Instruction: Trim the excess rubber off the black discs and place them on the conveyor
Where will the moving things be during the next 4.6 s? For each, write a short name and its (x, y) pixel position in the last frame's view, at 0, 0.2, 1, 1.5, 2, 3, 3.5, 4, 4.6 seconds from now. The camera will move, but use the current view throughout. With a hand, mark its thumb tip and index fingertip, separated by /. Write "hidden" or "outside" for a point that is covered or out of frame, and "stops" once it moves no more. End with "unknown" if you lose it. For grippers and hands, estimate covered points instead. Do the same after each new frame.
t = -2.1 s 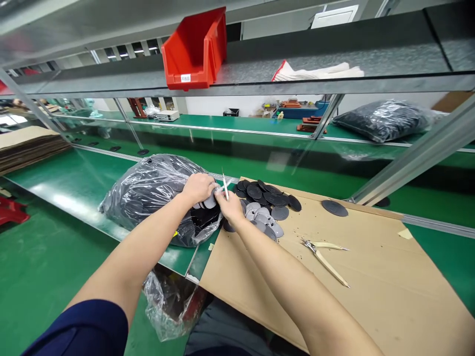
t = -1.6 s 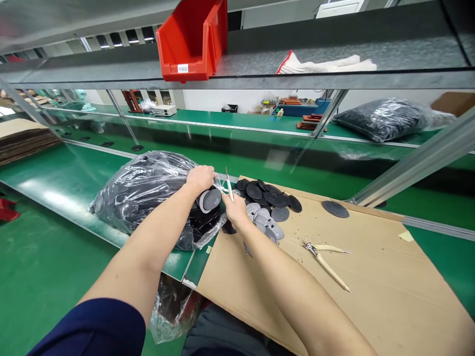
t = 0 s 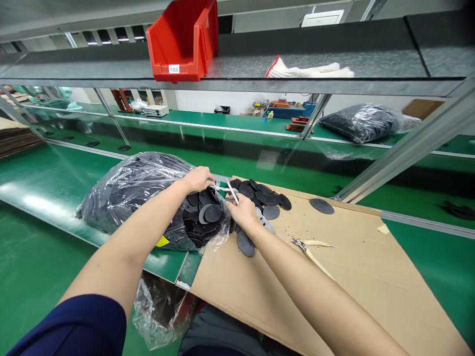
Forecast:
cream-handled knife: (232, 192) (222, 186) (224, 182) (228, 189) (229, 192) (231, 194) (230, 178) (233, 180) (263, 174)
left hand: (213, 182)/(213, 182) (215, 181)/(214, 183) (214, 172)/(211, 174) (208, 170)/(208, 170) (207, 165)/(205, 167) (202, 156)/(202, 158) (215, 173)/(224, 160) (219, 180)/(217, 180) (225, 179)/(217, 180)
right hand: (226, 202)/(228, 200) (217, 193)/(219, 193) (218, 188)/(219, 196) (222, 194)/(223, 203) (223, 197)/(224, 206) (226, 197)/(227, 206) (223, 184)/(225, 186) (227, 188)/(226, 188) (253, 180)/(252, 180)

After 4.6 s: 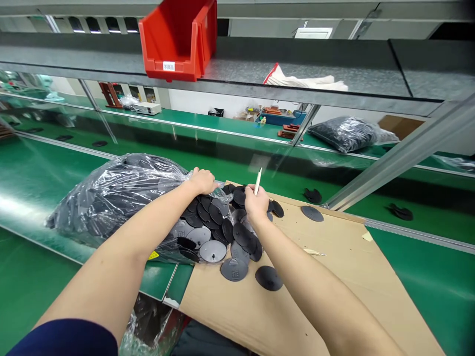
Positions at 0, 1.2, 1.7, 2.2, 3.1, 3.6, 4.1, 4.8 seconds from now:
clear plastic bag of black discs: (126, 200) (152, 203) stops
cream-handled knife: (258, 182) (363, 257) hidden hidden (386, 171) (351, 54) (341, 82) (327, 80)
scrap of clear plastic: hidden (192, 194) (136, 318) hidden hidden hidden hidden hidden
left hand: (219, 185)/(211, 185) (197, 199)/(195, 187) (140, 317)/(140, 307) (150, 305)/(140, 292) (294, 323)/(310, 323) unknown
right hand: (248, 188)/(246, 187) (342, 255)/(340, 250) unknown

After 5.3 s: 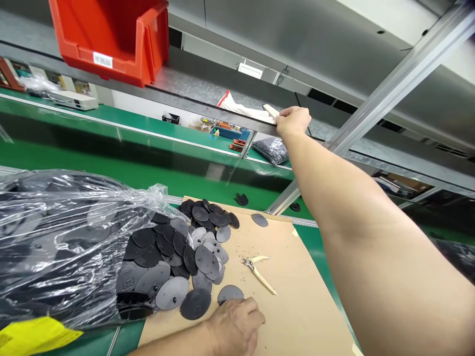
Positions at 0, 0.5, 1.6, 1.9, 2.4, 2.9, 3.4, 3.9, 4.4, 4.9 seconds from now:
cream-handled cutting pliers: (256, 268) (256, 268) (256, 268) (256, 268) (258, 265) (250, 259) (251, 253) (238, 257) stops
stack of black oval discs: (241, 199) (241, 199) (245, 217) (232, 270) (220, 261) (216, 242) (205, 238) stops
right hand: (279, 117)/(280, 119) (280, 125)/(277, 122) (243, 217)/(243, 219) (251, 275)/(247, 270) (260, 273)/(262, 245) (254, 265)/(250, 250) (247, 253)/(248, 238) (237, 260)/(237, 248) (236, 259)/(235, 251) (236, 258)/(234, 256)

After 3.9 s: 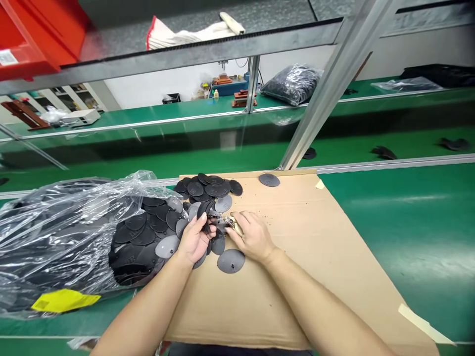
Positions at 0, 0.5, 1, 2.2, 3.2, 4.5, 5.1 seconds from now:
cream-handled cutting pliers: (234, 224) (232, 225) (232, 225) (235, 227) (227, 237) stops
stack of black oval discs: (205, 212) (205, 212) (203, 212) (203, 213) (209, 226) (210, 229) (213, 229)
right hand: (228, 228)/(230, 216) (227, 226)/(228, 219) (229, 225)/(229, 224) (230, 229)/(228, 228) (224, 239)/(222, 230) (224, 241)/(222, 230) (232, 240)/(227, 233)

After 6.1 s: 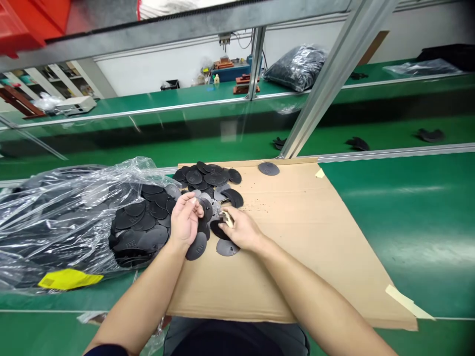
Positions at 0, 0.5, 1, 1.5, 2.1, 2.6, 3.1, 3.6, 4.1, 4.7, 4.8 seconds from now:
cream-handled cutting pliers: (227, 219) (278, 196) (264, 201) (257, 205) (251, 209) (252, 217) (250, 222) (271, 198) (273, 197) (264, 195) (262, 195)
stack of black oval discs: (206, 210) (234, 200) (229, 200) (229, 209) (226, 213) (226, 208) (228, 210) (210, 157) (194, 151) stops
stack of black oval discs: (279, 143) (279, 143) (279, 143) (279, 143) (279, 143) (279, 143) (279, 143) (279, 143) (279, 143) (248, 147) (235, 168)
left hand: (197, 199)/(194, 194) (240, 204)/(243, 191) (229, 198)/(225, 193) (231, 210)/(228, 203) (236, 215)/(230, 206) (230, 209)/(229, 200) (233, 209)/(233, 203) (215, 157)/(211, 150) (260, 144)/(251, 140) (243, 143)/(240, 142) (229, 158)/(223, 160)
right hand: (222, 224)/(220, 214) (265, 189)/(270, 187) (248, 202)/(251, 195) (238, 206)/(242, 203) (234, 212)/(241, 214) (238, 215)/(235, 209) (239, 215)/(232, 213) (262, 190)/(260, 191) (265, 188)/(261, 192) (255, 193)/(257, 184) (254, 193)/(254, 181)

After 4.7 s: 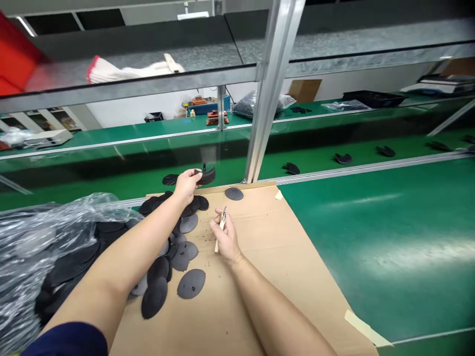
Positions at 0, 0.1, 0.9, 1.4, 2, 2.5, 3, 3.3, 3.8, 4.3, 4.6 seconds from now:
cream-handled cutting pliers: (222, 222) (220, 222) (209, 232) (207, 234) (209, 235) (213, 231) (201, 241) (195, 247) (196, 249) stops
stack of black oval discs: (206, 177) (187, 200) (175, 227) (178, 229) (178, 230) (175, 223) (172, 234) (174, 240) (173, 241) (174, 243) (177, 245)
left hand: (203, 173)/(201, 172) (184, 190)/(182, 190) (180, 229)/(181, 219) (180, 228)/(181, 213) (180, 228)/(181, 213) (179, 228)/(175, 217) (173, 223)/(177, 216) (178, 227)/(183, 222) (179, 227)/(183, 223) (180, 228)/(185, 225) (183, 230)/(187, 228)
right hand: (212, 222)/(217, 211) (211, 222)/(214, 209) (205, 236)/(201, 220) (205, 237)/(199, 223) (212, 243)/(199, 232) (207, 238)/(203, 230) (200, 246)/(191, 233) (198, 253)/(186, 239) (198, 256)/(185, 243) (200, 257)/(188, 250) (204, 258)/(191, 252)

